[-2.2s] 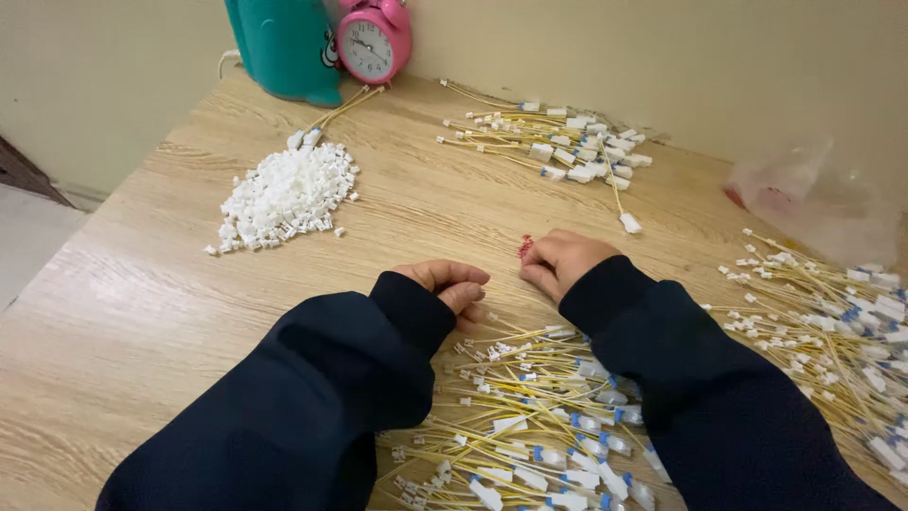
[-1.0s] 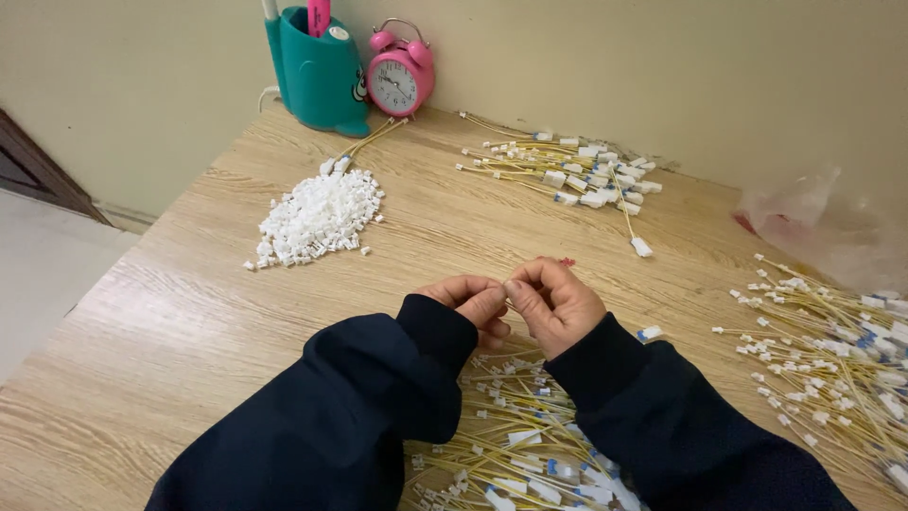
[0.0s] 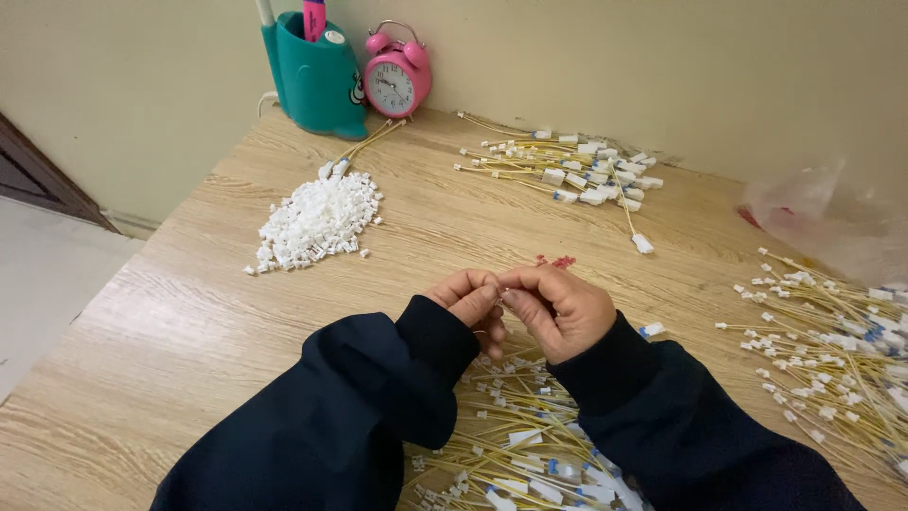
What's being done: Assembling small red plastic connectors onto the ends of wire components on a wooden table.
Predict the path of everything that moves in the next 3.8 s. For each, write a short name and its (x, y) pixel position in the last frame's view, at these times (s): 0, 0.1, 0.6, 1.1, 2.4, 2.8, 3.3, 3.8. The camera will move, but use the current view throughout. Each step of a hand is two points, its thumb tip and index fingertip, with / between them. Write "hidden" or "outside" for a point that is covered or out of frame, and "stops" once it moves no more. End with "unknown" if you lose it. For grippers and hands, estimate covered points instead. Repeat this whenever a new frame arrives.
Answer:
yellow wire with white and blue plug: (631, 326) (633, 326) (641, 323) (645, 324) (528, 293) (548, 298) (543, 296) (540, 299)
left hand: (494, 289)/(500, 293) (495, 290)/(501, 292) (498, 295)/(503, 300) (501, 306)/(507, 310) (491, 283)/(497, 278) (492, 287)/(497, 280) (496, 294)/(494, 286) (496, 293)/(494, 278)

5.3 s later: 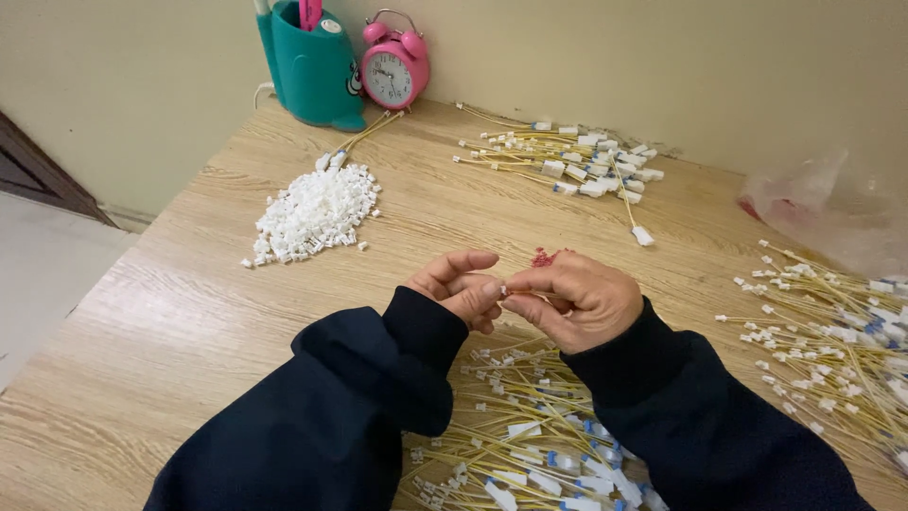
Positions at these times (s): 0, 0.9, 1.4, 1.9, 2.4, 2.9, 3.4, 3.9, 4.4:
yellow wire with white and blue plug: (542, 295) (544, 295) (547, 303) (562, 299) (554, 305) (546, 311) (555, 309) stops
left hand: (496, 288)/(492, 263) (498, 291)/(491, 269) (505, 295)/(502, 263) (507, 292)/(502, 249) (511, 302)/(504, 258) (513, 306)/(508, 254) (496, 292)/(498, 251) (495, 294)/(498, 251) (504, 299)/(506, 257)
right hand: (506, 294)/(506, 281) (515, 289)/(506, 281) (523, 298)/(513, 287) (518, 294)/(514, 279) (522, 304)/(518, 292) (521, 312)/(518, 299) (524, 311)/(519, 288) (531, 309)/(526, 285) (525, 306)/(520, 295)

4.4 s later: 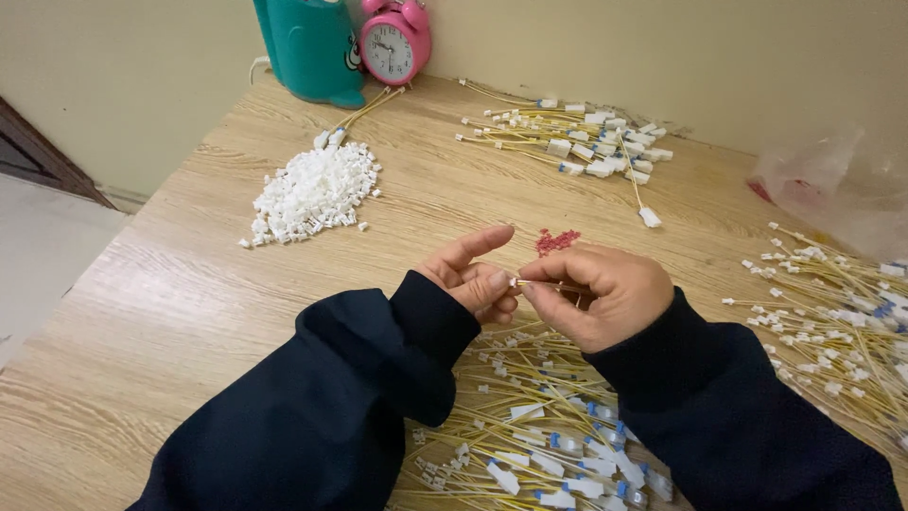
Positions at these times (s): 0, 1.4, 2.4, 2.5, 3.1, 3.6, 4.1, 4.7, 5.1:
yellow wire with white and blue plug: (560, 288) (552, 310) stops
yellow wire with white and blue plug: (636, 190) (636, 190) (643, 193) (646, 159) (544, 241) (548, 253) (518, 259) hidden hidden
left hand: (507, 280)/(509, 238) (511, 301)/(515, 257) (513, 312)/(523, 289) (503, 285)/(506, 254) (464, 231)/(466, 211) (469, 235)/(475, 225) (495, 261)/(495, 256) (502, 270)/(499, 264) (502, 270)/(500, 265)
right hand: (528, 288)/(524, 276) (581, 255)/(577, 248) (656, 208)/(660, 206) (656, 203)/(666, 197) (616, 255)/(608, 241) (615, 263)/(607, 249) (558, 257)/(555, 249) (550, 256)/(543, 257) (541, 263)/(540, 261)

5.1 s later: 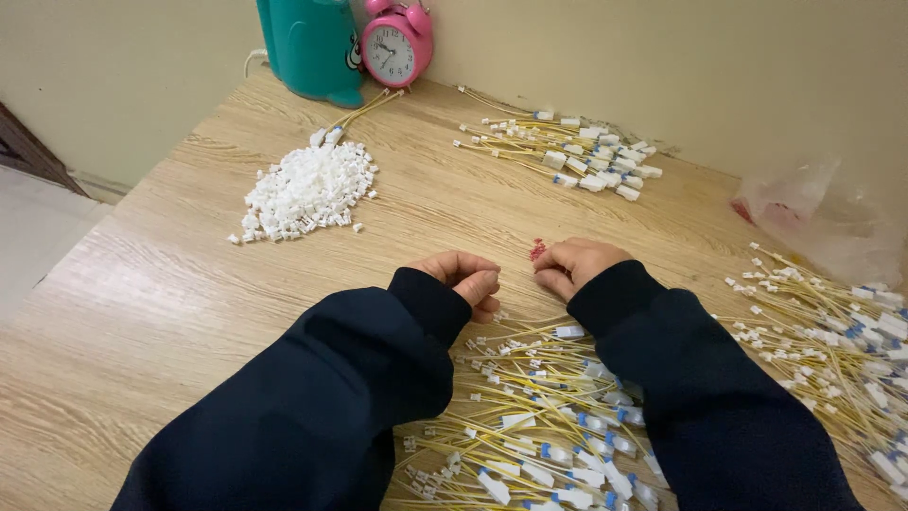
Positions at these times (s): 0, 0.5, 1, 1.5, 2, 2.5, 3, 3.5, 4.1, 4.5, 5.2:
left hand: (497, 278)/(494, 272) (499, 282)/(496, 277) (501, 281)/(497, 278) (505, 286)/(507, 280) (499, 282)/(506, 276) (503, 280)/(510, 275) (503, 288)/(507, 283) (500, 285)/(503, 285) (504, 289)/(505, 288) (490, 274)/(487, 263) (489, 270)/(487, 261)
right hand: (534, 272)/(534, 269) (534, 275)/(542, 272) (535, 275)/(543, 270) (510, 277)/(514, 273) (502, 275)/(496, 269) (505, 276)/(502, 271) (503, 287)/(501, 281) (506, 286)/(499, 279) (507, 292)/(502, 284) (509, 277)/(503, 276) (507, 277)/(502, 276)

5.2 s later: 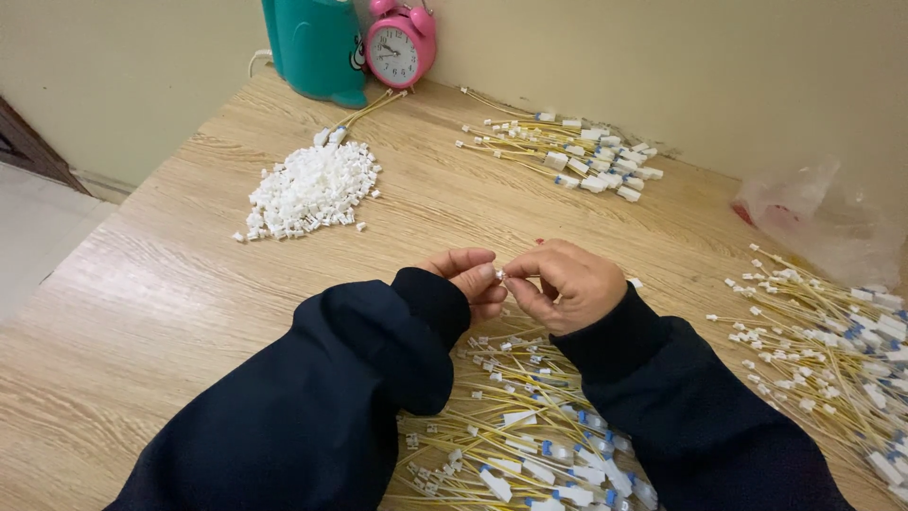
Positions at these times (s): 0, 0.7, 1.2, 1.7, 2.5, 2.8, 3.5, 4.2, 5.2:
yellow wire with white and blue plug: (546, 284) (546, 289) (544, 290) (545, 293) (549, 293) (555, 286) (557, 293) (554, 294) (546, 315)
left hand: (491, 269)/(489, 260) (495, 274)/(490, 255) (495, 276)/(492, 254) (494, 275)/(488, 247) (497, 278)/(495, 249) (499, 270)/(498, 256) (501, 275)/(504, 275) (507, 277)/(509, 274) (523, 313)/(499, 318)
right hand: (509, 276)/(504, 275) (505, 278)/(502, 280) (508, 279)/(501, 279) (503, 284)/(495, 279) (515, 284)/(509, 270) (518, 278)/(515, 262) (522, 278)/(516, 267) (510, 283)/(510, 273) (561, 189)/(572, 191)

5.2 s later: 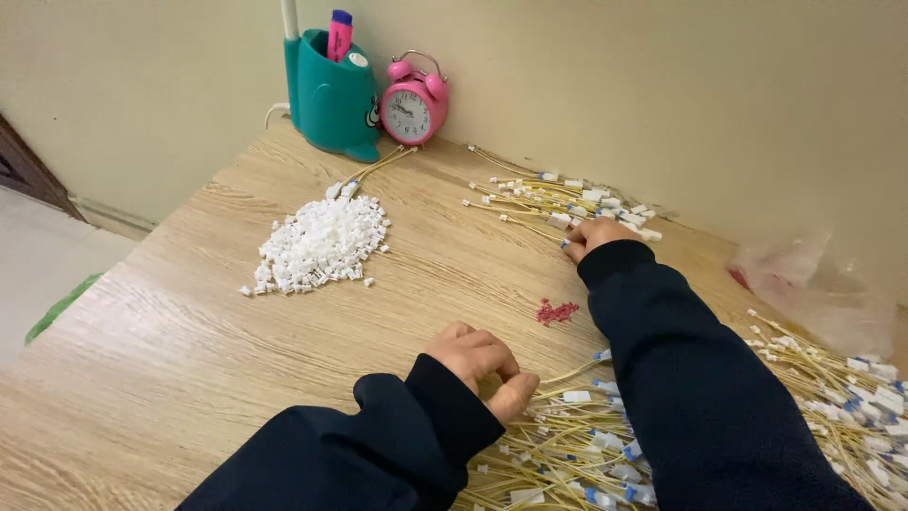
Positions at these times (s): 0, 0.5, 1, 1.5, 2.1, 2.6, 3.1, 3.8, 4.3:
yellow wire with white and blue plug: (539, 231) (560, 252) (547, 292) (542, 282) (528, 341) (543, 333) (548, 327) (570, 306) (565, 321)
yellow wire with white and blue plug: hidden (515, 240) (488, 264) (488, 254) (477, 285) (473, 279) (462, 269) (456, 272) (456, 272)
left hand: (536, 381)/(511, 384) (486, 316)/(485, 296) (472, 308)/(452, 276) (473, 313)/(453, 276) (562, 440)/(543, 414) (475, 344)/(474, 310) (464, 310)/(472, 281) (510, 375)/(505, 367) (491, 309)/(495, 299)
right hand: (565, 245)/(575, 247) (608, 262)/(605, 254) (610, 304)/(607, 299) (603, 287)/(602, 280) (586, 346)/(580, 346) (589, 333)/(584, 332) (609, 325)/(602, 324) (636, 312)/(628, 311) (636, 314)/(627, 311)

